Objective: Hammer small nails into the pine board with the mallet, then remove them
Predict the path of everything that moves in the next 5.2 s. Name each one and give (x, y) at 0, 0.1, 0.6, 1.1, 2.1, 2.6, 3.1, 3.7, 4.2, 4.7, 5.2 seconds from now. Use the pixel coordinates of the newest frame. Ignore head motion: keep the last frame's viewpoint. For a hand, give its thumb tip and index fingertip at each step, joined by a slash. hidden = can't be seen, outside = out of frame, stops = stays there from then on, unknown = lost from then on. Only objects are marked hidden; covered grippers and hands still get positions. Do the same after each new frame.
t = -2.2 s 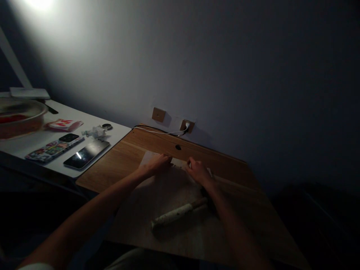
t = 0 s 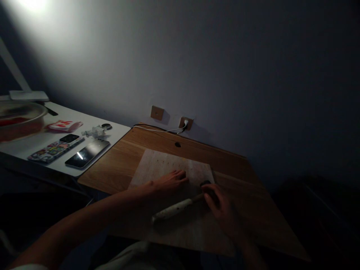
mallet with black head and pale handle: (188, 202) (188, 202) (189, 200) (190, 194) (146, 174) (146, 174) (146, 174) (205, 197) (231, 213) (232, 212) (252, 211)
pale pine board: (172, 196) (172, 196) (171, 195) (173, 193) (148, 174) (143, 172) (179, 188) (184, 193) (181, 192) stops
left hand: (182, 186)/(187, 187) (182, 189)/(187, 189) (169, 186)/(176, 175) (166, 189)/(173, 178) (126, 174)/(129, 172) (112, 168)/(112, 165) (140, 195)/(145, 193) (177, 187)/(183, 182) (194, 198)/(198, 196) (200, 181)/(201, 181) (206, 171)/(209, 171)
right hand: (206, 193)/(201, 190) (208, 206)/(202, 198) (194, 205)/(187, 194) (194, 196)/(188, 186) (174, 210)/(176, 195) (163, 215)/(166, 194) (215, 213)/(214, 207) (200, 201)/(197, 191) (216, 205)/(209, 203) (218, 205)/(220, 195) (231, 207)/(225, 209)

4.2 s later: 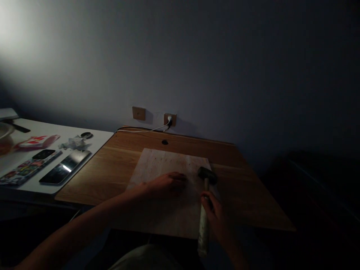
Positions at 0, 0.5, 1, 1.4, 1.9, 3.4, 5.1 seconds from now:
mallet with black head and pale handle: (205, 203) (210, 202) (223, 197) (217, 197) (211, 187) (197, 182) (206, 191)
left hand: (181, 194)/(186, 190) (187, 175)/(188, 175) (194, 164)/(197, 163) (196, 164)/(200, 165) (197, 166)/(200, 165) (195, 166)/(200, 159) (187, 163)/(189, 166)
right hand: (202, 196)/(197, 196) (205, 196)/(208, 186) (217, 196)/(213, 198) (215, 196)/(214, 199) (211, 185)/(214, 181) (201, 183)/(209, 175) (204, 187)/(209, 180)

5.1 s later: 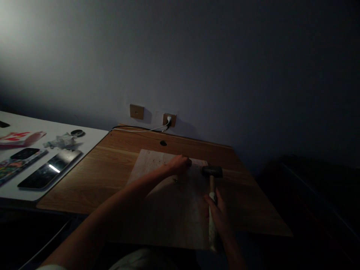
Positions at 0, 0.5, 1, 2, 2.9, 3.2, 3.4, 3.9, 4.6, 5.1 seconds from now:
mallet with black head and pale handle: (213, 201) (209, 196) (205, 192) (211, 200) (213, 204) (213, 204) (213, 204) (205, 197) (194, 191) (196, 193)
left hand: (186, 166)/(188, 169) (188, 167)/(193, 167) (187, 167)/(194, 161) (184, 171)/(191, 168) (182, 167)/(186, 165) (181, 165)/(185, 165) (180, 165)/(184, 165) (181, 165)/(186, 161) (180, 166)/(186, 159) (179, 166)/(184, 158)

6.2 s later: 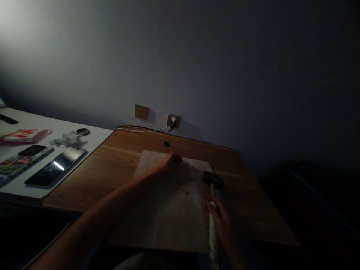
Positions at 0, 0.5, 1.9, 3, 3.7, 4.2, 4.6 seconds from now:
mallet with black head and pale handle: (213, 211) (214, 212) (193, 192) hidden (214, 212) (202, 199) (186, 189)
left hand: (176, 163)/(181, 163) (178, 165)/(182, 166) (177, 165)/(182, 159) (182, 179)/(185, 180) (169, 164)/(174, 163) (171, 164)/(176, 160) (170, 164)/(176, 157)
right hand: (209, 201)/(204, 198) (209, 201)/(211, 191) (188, 186)/(188, 173) unknown

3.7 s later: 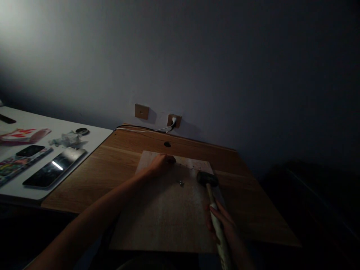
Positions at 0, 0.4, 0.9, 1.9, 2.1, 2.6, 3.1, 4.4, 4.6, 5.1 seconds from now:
mallet with black head and pale handle: (215, 213) (203, 200) (187, 190) (211, 213) (211, 213) (212, 213) (208, 208) (183, 189) (194, 196) (204, 205)
left hand: (170, 164)/(175, 164) (171, 164)/(177, 160) (171, 164)/(176, 157) (180, 183)/(181, 183) (180, 182)/(183, 183) (165, 161)/(168, 162) (165, 164)/(169, 164) (166, 164)/(171, 156) (169, 168)/(173, 161) (176, 176)/(181, 178)
right hand: (209, 204)/(205, 200) (198, 193)/(200, 184) (181, 184)/(183, 170) (206, 203)/(204, 199) (206, 206)/(205, 200) (208, 207)/(204, 200) (201, 199)/(199, 201) (178, 184)/(179, 173) (187, 189)/(188, 183) (196, 198)/(197, 193)

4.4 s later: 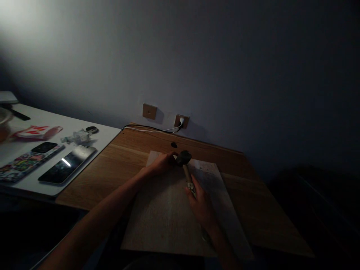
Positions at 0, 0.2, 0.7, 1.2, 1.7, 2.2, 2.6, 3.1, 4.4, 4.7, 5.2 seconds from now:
mallet with black head and pale handle: (192, 191) (203, 198) (213, 208) (203, 200) (191, 189) (185, 188) (185, 188) (185, 188) (220, 207) stops
left hand: (173, 164)/(179, 157) (177, 168)/(181, 162) (184, 177)/(189, 179) (167, 163)/(172, 163) (168, 163)/(172, 163) (168, 164)/(173, 156) (169, 162)/(171, 156) (170, 163)/(174, 156) (198, 197)/(198, 202) (189, 187)/(194, 192) (164, 162)/(167, 160)
right hand: (187, 186)/(187, 174) (197, 191)/(197, 185) (206, 200)/(205, 195) (196, 192)/(195, 187) (184, 183)/(185, 174) (180, 184)/(181, 172) (180, 185)/(181, 171) (180, 186)/(182, 172) (211, 200)/(214, 192) (210, 202)/(211, 192) (210, 202)/(210, 193)

